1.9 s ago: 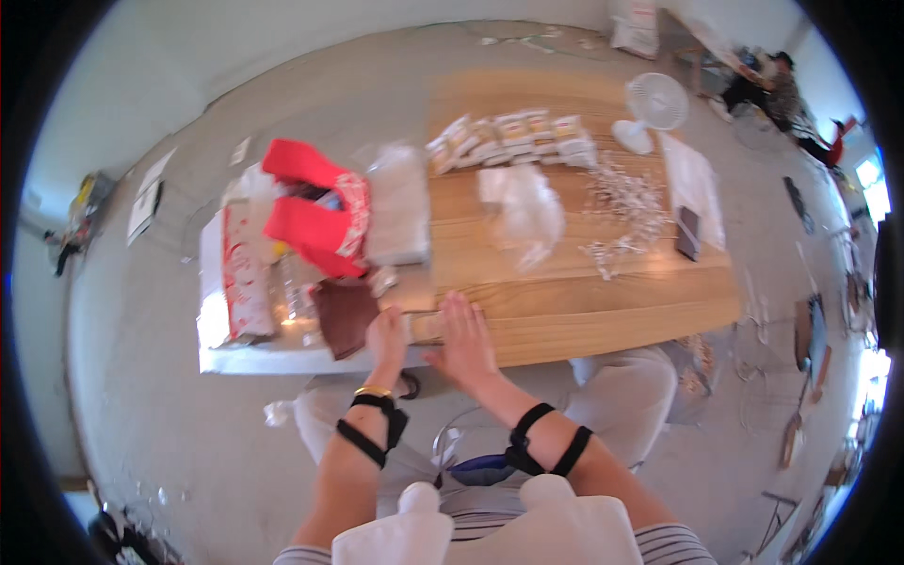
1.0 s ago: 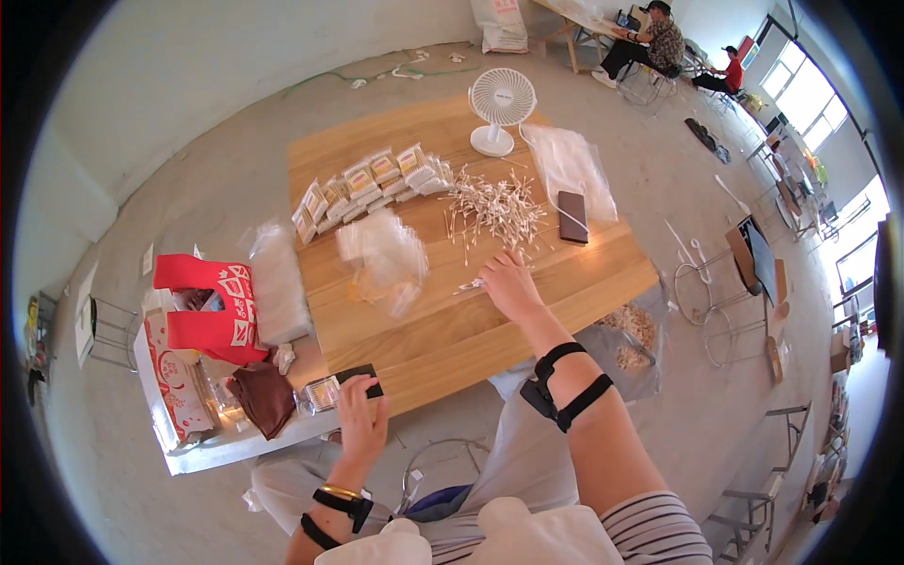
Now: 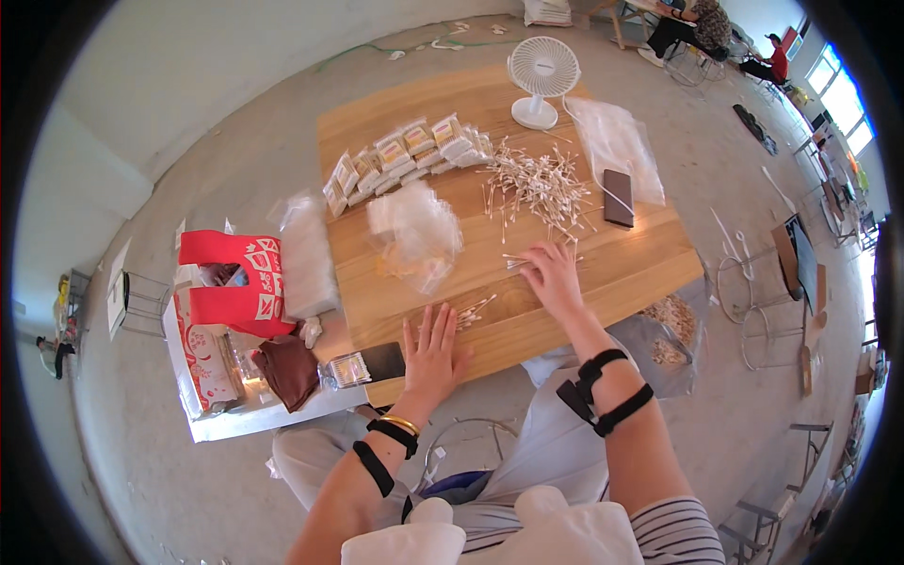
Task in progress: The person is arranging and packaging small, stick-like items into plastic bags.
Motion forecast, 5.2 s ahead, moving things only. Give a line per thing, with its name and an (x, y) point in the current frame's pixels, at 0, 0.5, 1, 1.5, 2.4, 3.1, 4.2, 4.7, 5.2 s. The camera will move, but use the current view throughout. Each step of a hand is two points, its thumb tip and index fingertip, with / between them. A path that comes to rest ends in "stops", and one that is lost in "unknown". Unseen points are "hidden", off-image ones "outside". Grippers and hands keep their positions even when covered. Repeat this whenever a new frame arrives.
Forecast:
small bunch of cotton swabs: (468, 315) (459, 321) (451, 326) (446, 323) (446, 325) (449, 315) hidden (447, 320) (436, 327)
right hand: (525, 271)/(524, 261) (514, 295)/(516, 292) (456, 312)/(450, 304) (491, 307)/(485, 297) (487, 308)/(483, 298) (487, 307)/(483, 297) (486, 307)/(482, 297) (492, 305)/(486, 295) (440, 316)/(433, 299)

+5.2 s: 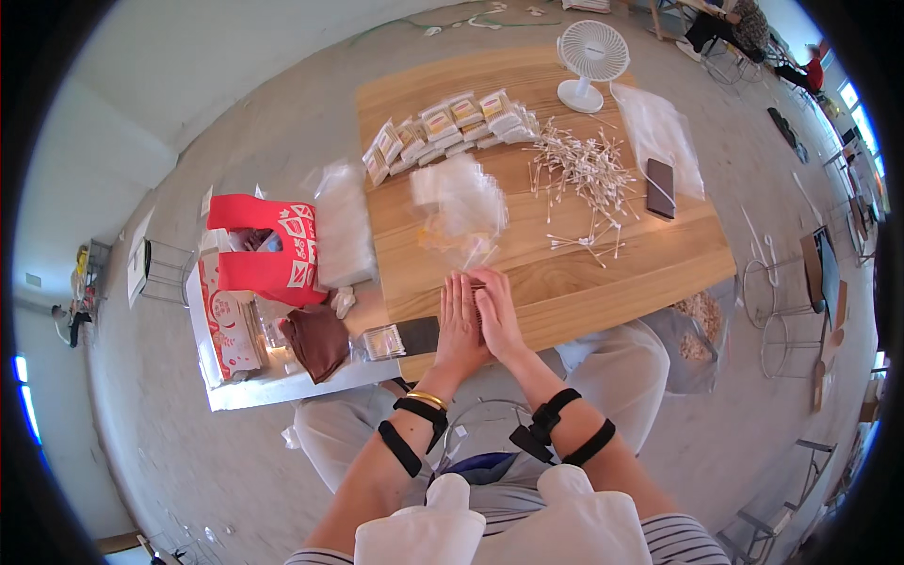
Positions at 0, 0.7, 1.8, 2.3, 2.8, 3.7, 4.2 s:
left hand: (494, 324)/(464, 276) (500, 337)/(472, 292) (481, 333)/(438, 294) (494, 339)/(468, 296) (487, 342)/(450, 303) (497, 347)/(474, 304) (442, 335)/(414, 304)
right hand: (478, 293)/(472, 275) (487, 280)/(488, 278) (482, 338)/(498, 281) (478, 335)/(483, 286) (481, 332)/(484, 288) (491, 338)/(498, 290) (486, 334)/(489, 289)

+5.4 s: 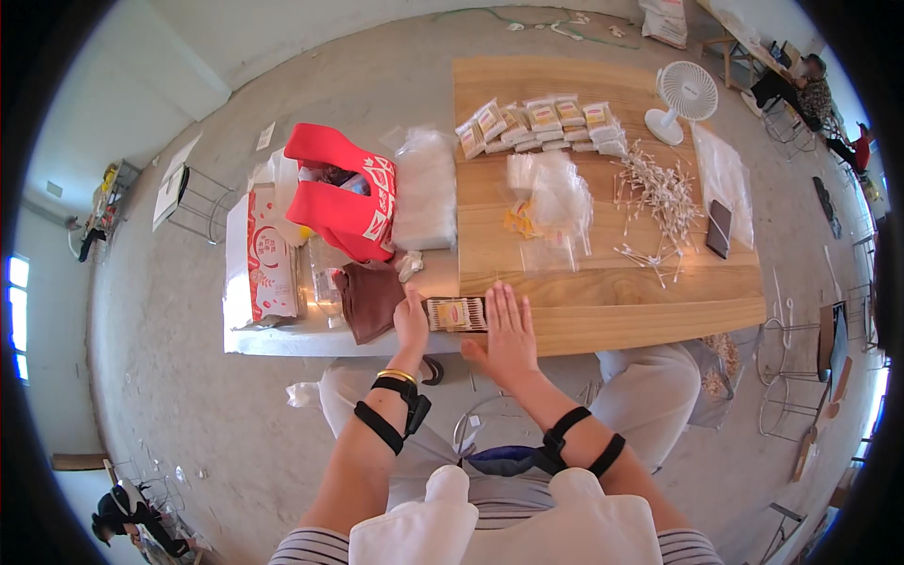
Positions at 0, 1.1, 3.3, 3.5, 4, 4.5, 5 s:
small bunch of cotton swabs: hidden (585, 273) (605, 297) (604, 301) (598, 304) stops
left hand: (415, 281)/(423, 302) (562, 351)/(570, 305) unknown
right hand: (464, 341)/(492, 290) (596, 284)/(599, 280) (622, 301)/(610, 273) (626, 293)/(620, 279) (635, 277)/(639, 271) (647, 286)/(645, 278) (602, 277)/(598, 276)

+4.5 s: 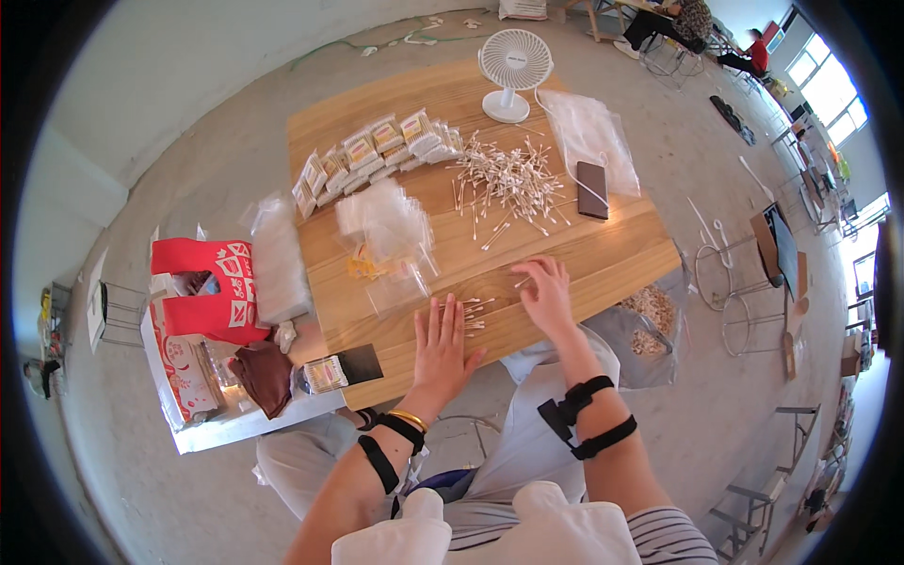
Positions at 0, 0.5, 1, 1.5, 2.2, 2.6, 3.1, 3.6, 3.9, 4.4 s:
small bunch of cotton swabs: (470, 315) (466, 317) (444, 319) (445, 325) (445, 320) (445, 320) (446, 325) (440, 327) (444, 328) (448, 327)
left hand: (481, 349)/(456, 302) (477, 351)/(453, 305) (469, 351)/(441, 305) (475, 361)/(443, 313) (474, 349)/(443, 303) (473, 345)/(441, 301) (459, 356)/(428, 310) stops
right hand: (522, 281)/(516, 274) (467, 290)/(463, 290) (485, 291)/(478, 280) (493, 290)/(488, 281) (492, 288)/(486, 281) (492, 287)/(486, 282) (488, 298)/(479, 287) (447, 301)/(439, 287) (507, 257)/(501, 241) (442, 306)/(444, 306)

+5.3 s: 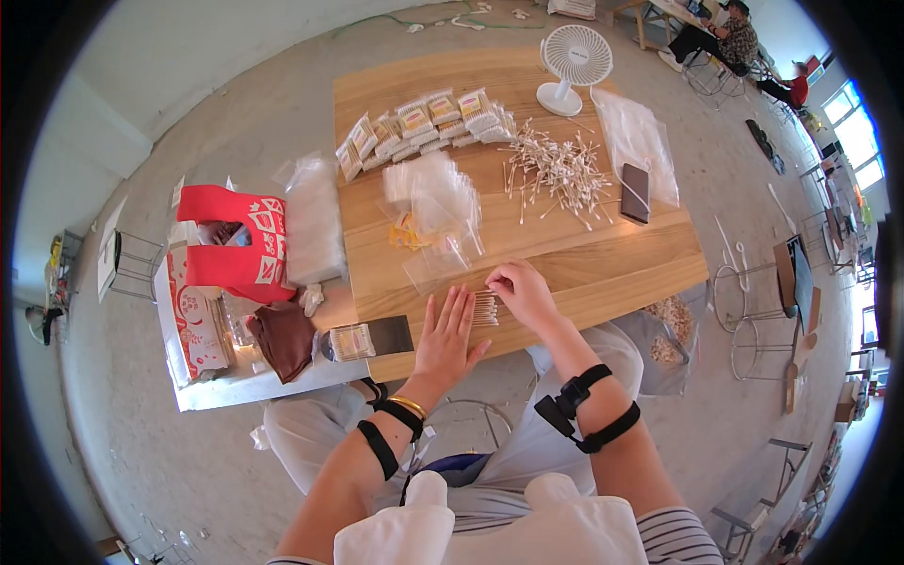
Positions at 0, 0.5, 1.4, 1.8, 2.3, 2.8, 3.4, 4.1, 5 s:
small bunch of cotton swabs: (480, 308) (481, 308) (470, 311) (463, 314) (472, 315) hidden hidden (459, 314) (413, 327)
right hand: (493, 286)/(494, 284) (498, 296)/(498, 286) (472, 344)/(487, 287) (464, 333)/(474, 289) (470, 340)/(484, 292) (487, 342)/(517, 294) (482, 345)/(502, 295) (460, 337)/(479, 287) (416, 344)/(423, 300)

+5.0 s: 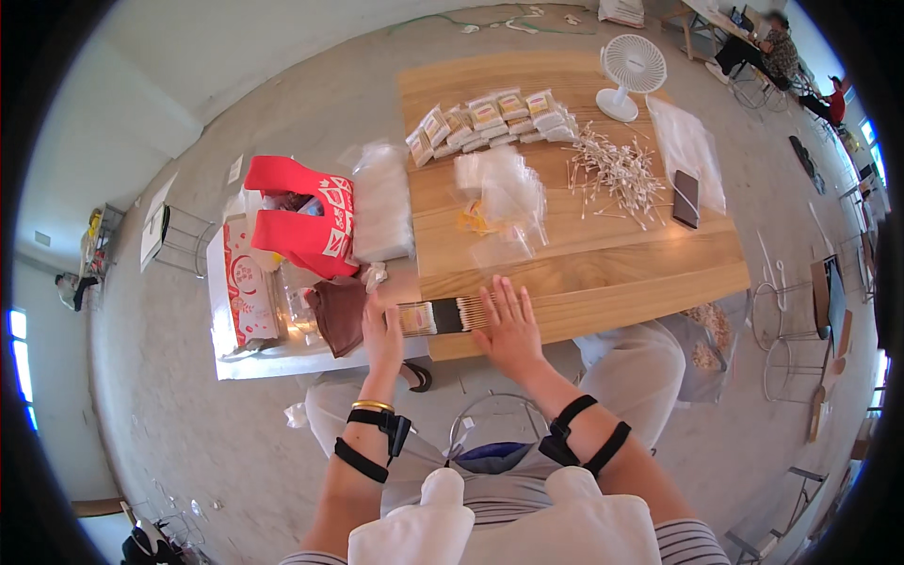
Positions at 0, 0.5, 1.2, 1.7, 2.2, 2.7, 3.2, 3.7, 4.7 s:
small labeled swab bag with black card insert: (427, 318) (425, 318) (417, 318) (420, 319) (443, 312) (457, 306) stops
small bunch of cotton swabs: (473, 312) (446, 314) (433, 317) hidden hidden hidden hidden hidden hidden
small bunch of cotton swabs: hidden hidden hidden hidden (589, 202) (562, 268) (568, 289) (552, 291) (557, 295)
left hand: (391, 304)/(368, 287) (387, 297)/(402, 314) (391, 296)/(395, 311) (365, 307)/(366, 306) (452, 327)/(441, 309) (503, 342)/(499, 311) (560, 268)/(562, 227) (555, 245)/(557, 234) (545, 275)/(546, 269)
right hand: (474, 329)/(485, 287) (453, 331)/(453, 290) (426, 348)/(442, 293) (495, 346)/(486, 317) (559, 215)/(579, 193) (556, 321)/(567, 281) (564, 296)/(570, 282) (570, 294)/(573, 289) (577, 295)/(577, 291)

